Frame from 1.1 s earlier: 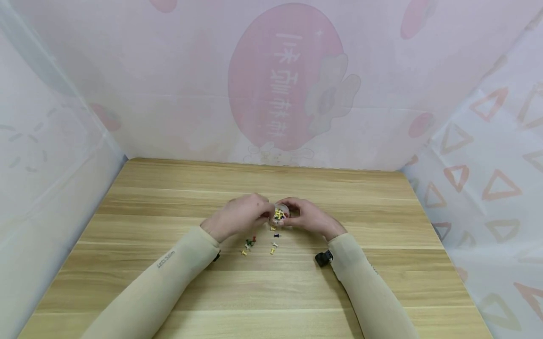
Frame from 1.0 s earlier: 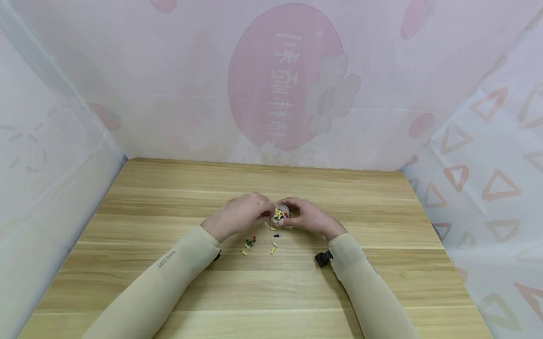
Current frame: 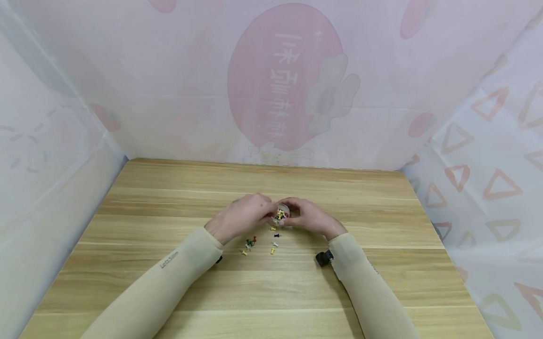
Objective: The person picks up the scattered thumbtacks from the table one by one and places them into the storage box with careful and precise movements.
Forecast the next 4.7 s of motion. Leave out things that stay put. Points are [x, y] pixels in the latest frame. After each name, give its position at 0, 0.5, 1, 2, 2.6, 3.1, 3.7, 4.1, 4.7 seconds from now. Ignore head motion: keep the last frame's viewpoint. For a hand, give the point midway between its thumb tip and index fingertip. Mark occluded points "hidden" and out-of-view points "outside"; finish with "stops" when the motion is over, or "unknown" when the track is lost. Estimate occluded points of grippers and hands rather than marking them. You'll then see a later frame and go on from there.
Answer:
left hand: [265, 219] [265, 230] [265, 233] [266, 215] [272, 207] [272, 218] [267, 236] unknown

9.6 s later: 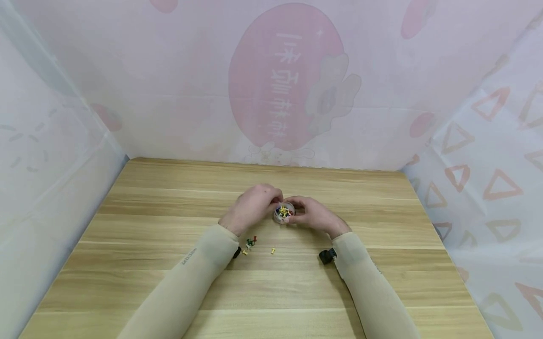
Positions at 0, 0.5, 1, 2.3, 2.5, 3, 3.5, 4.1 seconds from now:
left hand: [274, 205] [273, 205] [272, 220] [265, 251] [266, 249] [271, 235] [273, 217] [273, 214]

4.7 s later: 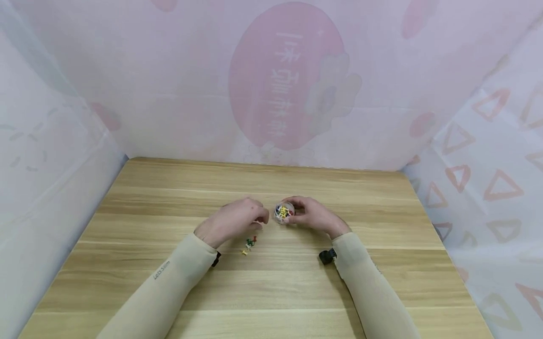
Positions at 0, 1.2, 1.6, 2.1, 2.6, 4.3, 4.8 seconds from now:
small round clear storage box: [284, 213] [276, 217] [273, 221] stops
red thumbtack: [255, 238] hidden [262, 217] hidden hidden hidden hidden
right hand: [275, 212] [268, 216] [263, 219] stops

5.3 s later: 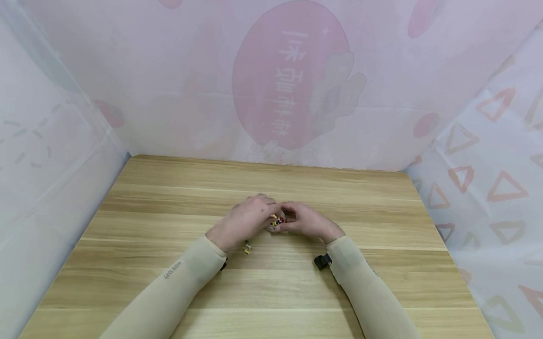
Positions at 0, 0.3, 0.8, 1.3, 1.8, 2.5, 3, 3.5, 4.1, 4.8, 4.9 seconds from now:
left hand: [271, 217] [258, 222] [238, 234] [237, 238] [237, 235] [238, 235] [247, 226] [262, 216] [273, 216] [254, 227] [249, 229]

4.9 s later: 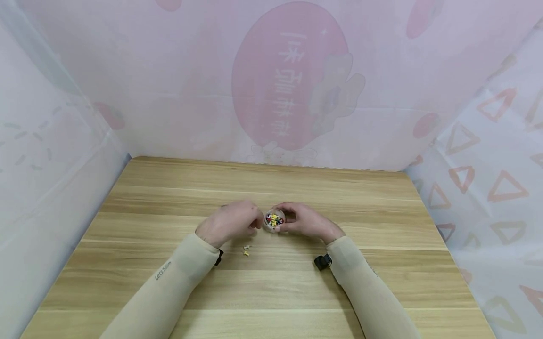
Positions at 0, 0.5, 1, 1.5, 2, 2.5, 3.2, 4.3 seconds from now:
left hand: [249, 230] [239, 245] [242, 239] [255, 222] [265, 218] [270, 215] [252, 233] [236, 249]

